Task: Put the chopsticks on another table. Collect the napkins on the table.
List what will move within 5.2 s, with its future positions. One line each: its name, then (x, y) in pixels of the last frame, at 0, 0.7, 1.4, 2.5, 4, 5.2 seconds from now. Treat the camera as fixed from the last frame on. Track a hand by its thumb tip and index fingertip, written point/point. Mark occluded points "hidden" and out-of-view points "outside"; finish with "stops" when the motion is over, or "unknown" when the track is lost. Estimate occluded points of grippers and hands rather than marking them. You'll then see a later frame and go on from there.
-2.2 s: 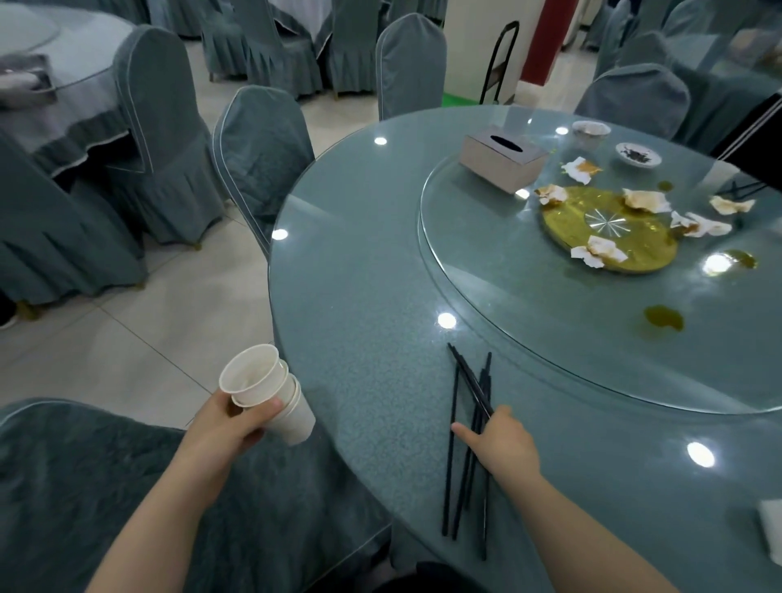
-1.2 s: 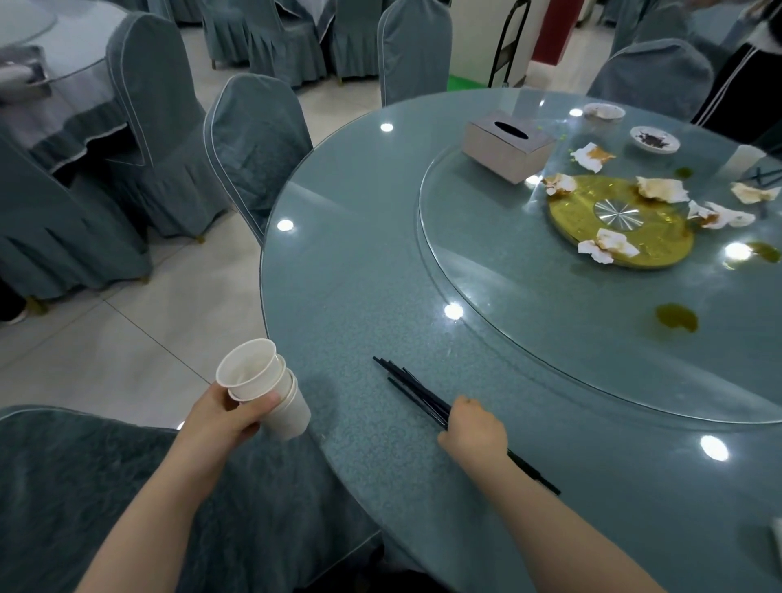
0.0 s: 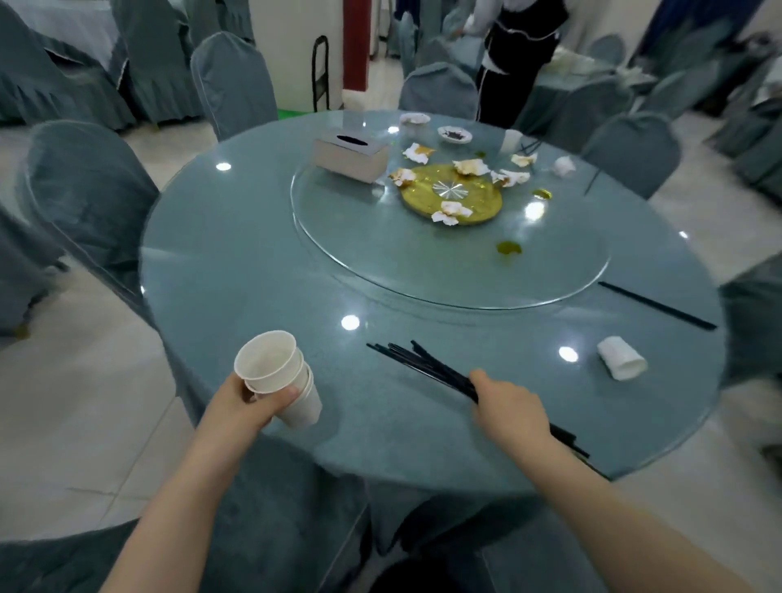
stack of white paper cups: (280, 377) outside hidden outside (696, 360) (655, 342)
bundle of black chopsticks: (477, 394) outside hidden outside (682, 293) (655, 307)
left hand: (302, 387)/(289, 362) outside unknown
right hand: (483, 397)/(478, 385) outside unknown

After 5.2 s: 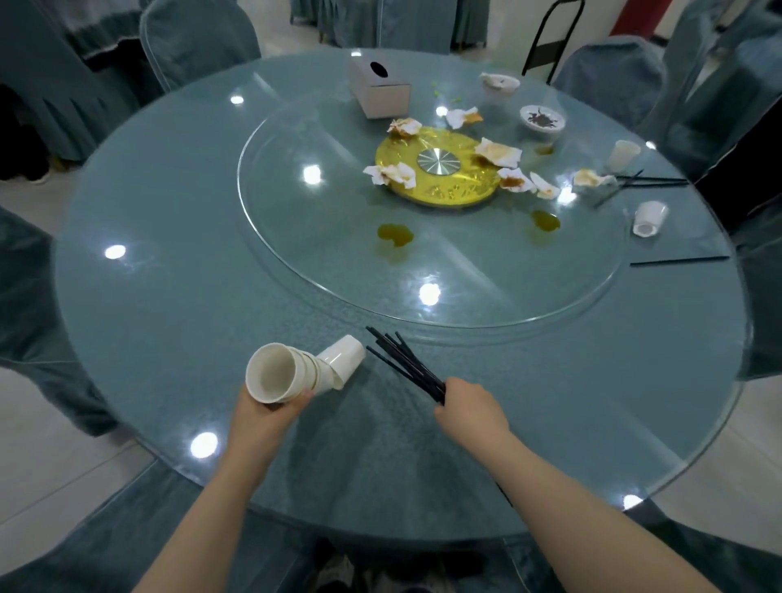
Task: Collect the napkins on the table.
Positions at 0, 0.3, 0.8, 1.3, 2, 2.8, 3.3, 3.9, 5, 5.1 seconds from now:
stack of white paper cups: (290, 374) (292, 370) (312, 368) (364, 366) (637, 471) outside outside outside (767, 263) (766, 264)
bundle of black chopsticks: (440, 394) (428, 387) (423, 407) (503, 439) outside outside outside outside (701, 255) (694, 258)
left hand: (313, 394)/(295, 364) (314, 390)/(296, 358) (334, 387)/(318, 354) (380, 392)/(369, 356) (674, 528)/(641, 458) outside outside outside outside/(754, 258) outside/(752, 262)
right hand: (441, 403)/(446, 405) (441, 398)/(436, 396) (429, 412)/(429, 414) (489, 431)/(489, 462) outside outside outside outside (700, 266)/(698, 256) (693, 269)/(685, 258)

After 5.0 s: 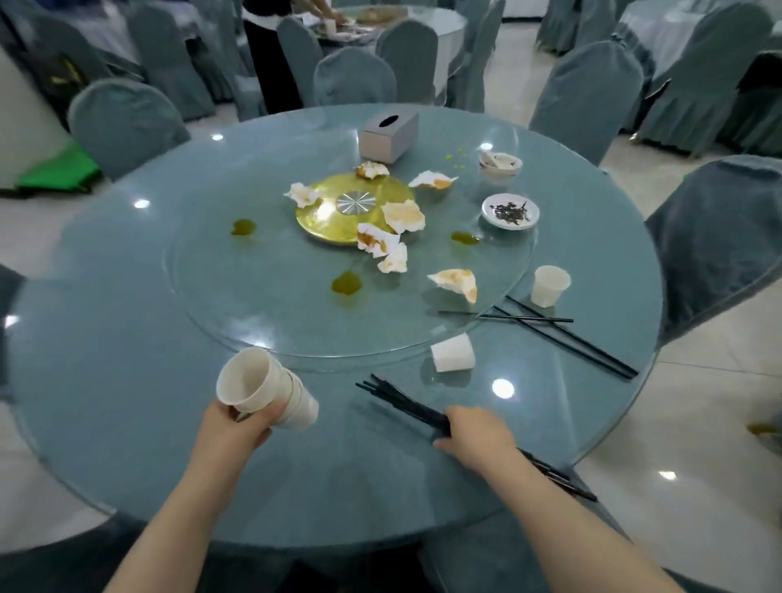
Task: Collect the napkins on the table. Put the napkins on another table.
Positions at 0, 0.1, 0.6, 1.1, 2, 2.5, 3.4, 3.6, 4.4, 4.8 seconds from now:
stack of white paper cups: (268, 389) (269, 390) (294, 337) (369, 304) (513, 311) (488, 325) (488, 334) (488, 334) (490, 333) (481, 338)
bundle of black chopsticks: (458, 430) (457, 432) (467, 423) (548, 402) (585, 372) (582, 372) (551, 333) (559, 347) (577, 360) (584, 364)
white paper cup: (452, 353) (452, 353) (452, 353) (452, 353) (452, 353) (452, 353) (441, 359) (433, 330) (497, 309) hidden
left hand: (285, 405)/(277, 378) (291, 408)/(277, 384) (303, 353)/(300, 326) (372, 320)/(377, 295) (517, 328)/(516, 300) (496, 332)/(485, 312) (448, 372)/(444, 346) (437, 345)/(426, 323) (503, 351)/(499, 300) (488, 361)/(489, 314)
right hand: (438, 439)/(453, 429) (432, 437)/(450, 423) (455, 432)/(467, 436) (542, 416)/(550, 418) (579, 381)/(585, 377) (575, 378)/(579, 374) (530, 323)/(538, 337) (541, 340)/(547, 351) (561, 355)/(566, 364) (567, 360)/(575, 360)

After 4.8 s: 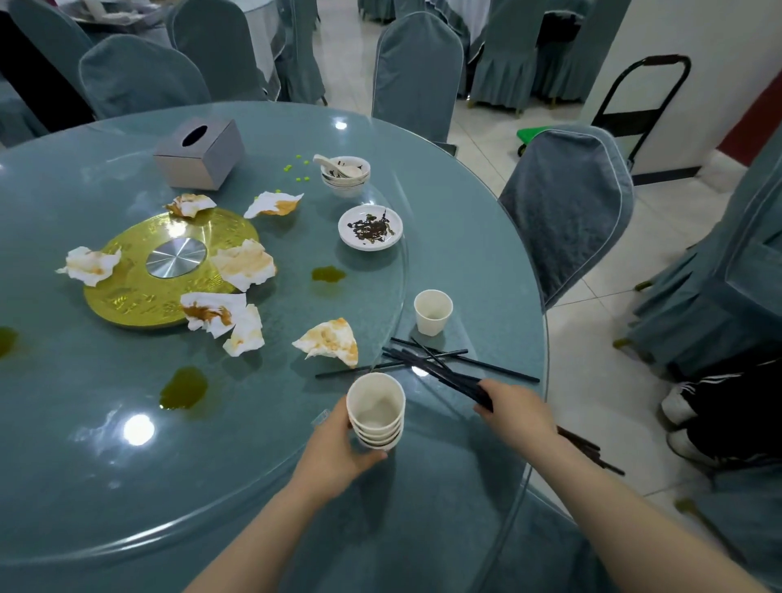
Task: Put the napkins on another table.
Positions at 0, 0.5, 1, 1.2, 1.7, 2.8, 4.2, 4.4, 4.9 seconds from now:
stack of white paper cups: (376, 412) (314, 394) (309, 384) (322, 378) (326, 354) (396, 278) (433, 294) stops
bundle of black chopsticks: (491, 401) (460, 369) (474, 375) (490, 382) (483, 378) (560, 411) (522, 568) outside outside
left hand: (390, 458)/(375, 393) (349, 428)/(319, 390) (338, 419)/(313, 385) (348, 413)/(326, 380) (356, 391)/(329, 357) (423, 315)/(403, 288) (466, 588)/(461, 495) outside outside
right hand: (474, 402)/(481, 398) (441, 370)/(434, 352) (462, 379)/(462, 370) (484, 384)/(480, 371) (467, 382)/(470, 368) (555, 417)/(557, 402) (512, 566)/(511, 542) outside outside

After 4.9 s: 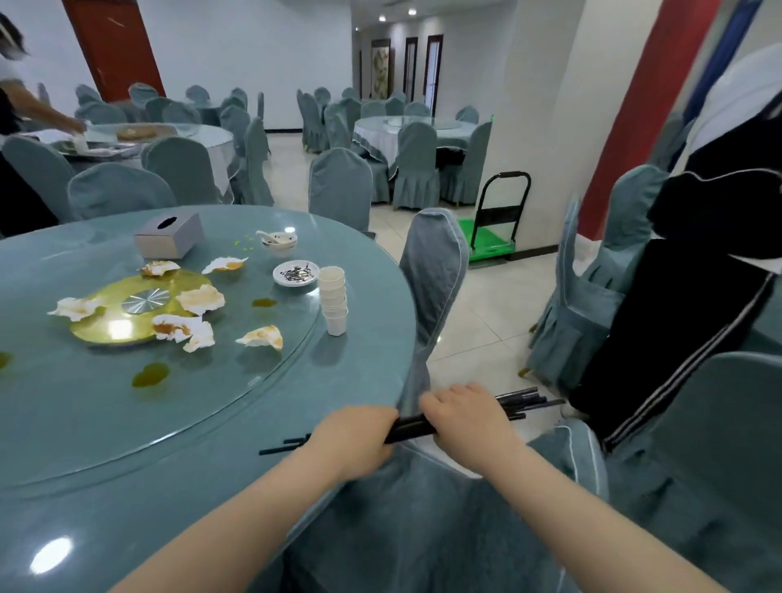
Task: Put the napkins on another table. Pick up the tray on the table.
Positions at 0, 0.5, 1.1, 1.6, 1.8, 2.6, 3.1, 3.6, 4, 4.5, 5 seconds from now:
bundle of black chopsticks: (415, 425) (568, 411) (500, 330) (443, 288) (423, 286) (349, 339) (346, 341) (347, 334) (336, 321) stops
left hand: (392, 436)/(385, 432) (582, 411)/(582, 409) (510, 324)/(512, 322) (466, 273)/(468, 271) (452, 262)/(453, 262) (372, 307)/(365, 307) (369, 310)/(345, 304) (381, 290)/(357, 280) (391, 229)/(376, 219) (409, 186)/(401, 175) (401, 189)/(396, 183)
right hand: (442, 437)/(438, 424) (688, 409)/(690, 404) (590, 309)/(583, 298) (505, 252)/(492, 227) (479, 243)/(464, 223) (410, 235)/(396, 224) (399, 238)/(385, 231) (404, 223)/(391, 216) (415, 194)/(405, 187) (444, 175)/(437, 170) (437, 182)/(433, 179)

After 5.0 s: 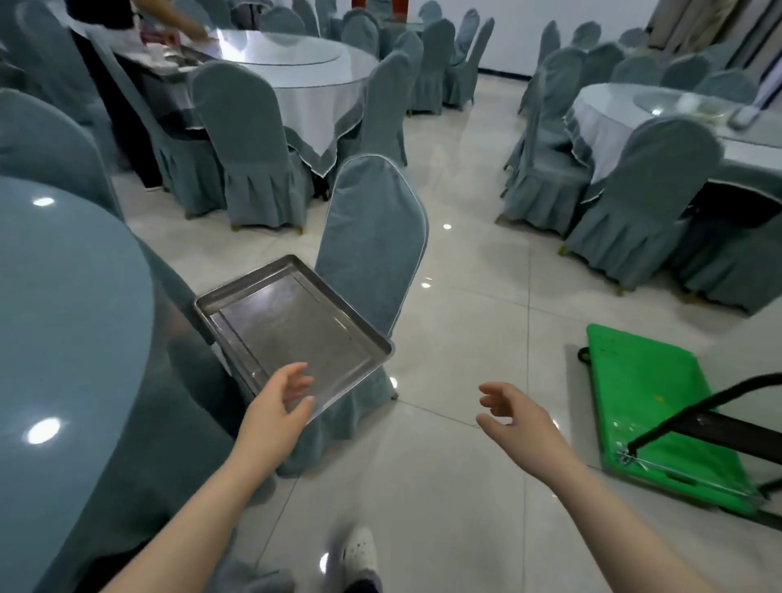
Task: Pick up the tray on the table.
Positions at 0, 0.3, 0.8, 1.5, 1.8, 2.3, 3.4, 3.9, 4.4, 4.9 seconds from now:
steel tray: (293, 333) (293, 333) (293, 333) (301, 321) (305, 321) (309, 298) (144, 229) (101, 241) (82, 232) (71, 236)
left hand: (308, 398)/(310, 366) (318, 353)/(312, 337) (277, 378)/(262, 380) (287, 414)/(284, 421) (282, 419)/(275, 417) (253, 390)/(248, 386) (65, 362)/(63, 346) (57, 368)/(41, 361) (62, 357)/(46, 352) (68, 346)/(56, 349)
right hand: (477, 417)/(477, 390) (438, 346)/(437, 334) (404, 341)/(406, 341) (383, 343)/(387, 346) (391, 342)/(387, 341) (399, 318)/(385, 304) (278, 243)/(268, 234) (237, 264)/(225, 259) (210, 263)/(204, 257) (222, 264)/(222, 270)

